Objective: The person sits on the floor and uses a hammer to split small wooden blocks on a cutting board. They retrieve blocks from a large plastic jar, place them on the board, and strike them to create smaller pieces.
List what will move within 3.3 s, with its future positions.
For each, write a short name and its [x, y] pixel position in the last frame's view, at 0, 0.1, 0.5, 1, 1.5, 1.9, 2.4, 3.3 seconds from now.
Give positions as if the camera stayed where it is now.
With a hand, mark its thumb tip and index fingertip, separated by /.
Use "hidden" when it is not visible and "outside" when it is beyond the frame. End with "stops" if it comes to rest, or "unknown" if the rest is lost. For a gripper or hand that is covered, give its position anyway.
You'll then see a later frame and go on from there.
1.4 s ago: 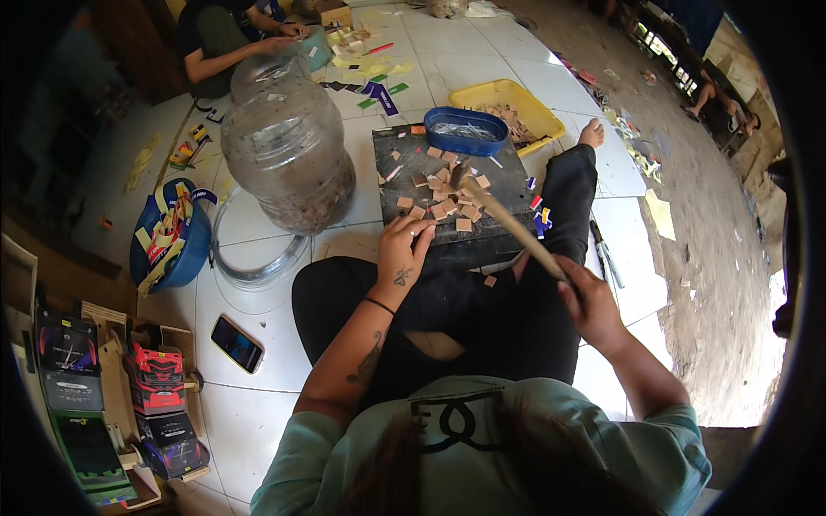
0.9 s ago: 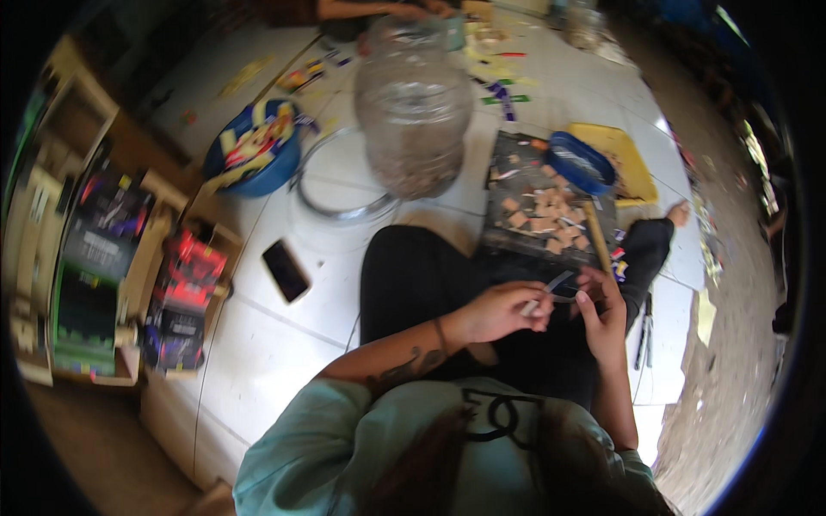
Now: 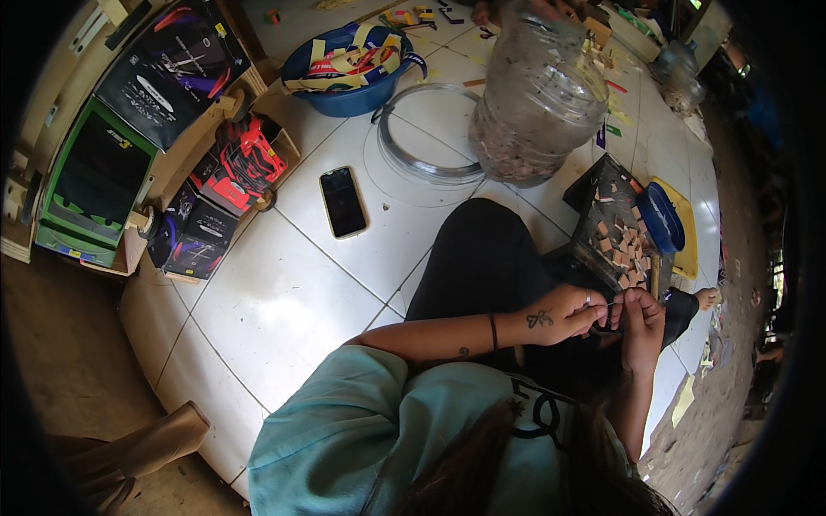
wooden-handled hammer: [654, 275] [654, 275] [654, 275] [654, 275] [656, 310] [652, 316] [629, 308] [654, 288]
thin white-sleeved metal pin: [604, 304] [605, 305] [620, 300] [618, 266] [610, 260] [604, 256] [597, 250] [597, 256]
left hand: [603, 311]/[599, 324] [601, 313]/[598, 326] [602, 311]/[608, 304] [598, 276]/[600, 270] [612, 264]/[611, 259] [602, 261]/[601, 256] [595, 256]/[589, 253] [590, 258]/[590, 252]
right hand: [628, 291]/[615, 298] [628, 291]/[615, 301] [635, 290]/[629, 297] [639, 280]/[639, 275] [641, 363]/[656, 352] [640, 383]/[650, 363] [629, 391]/[649, 354] [647, 347]/[660, 324]

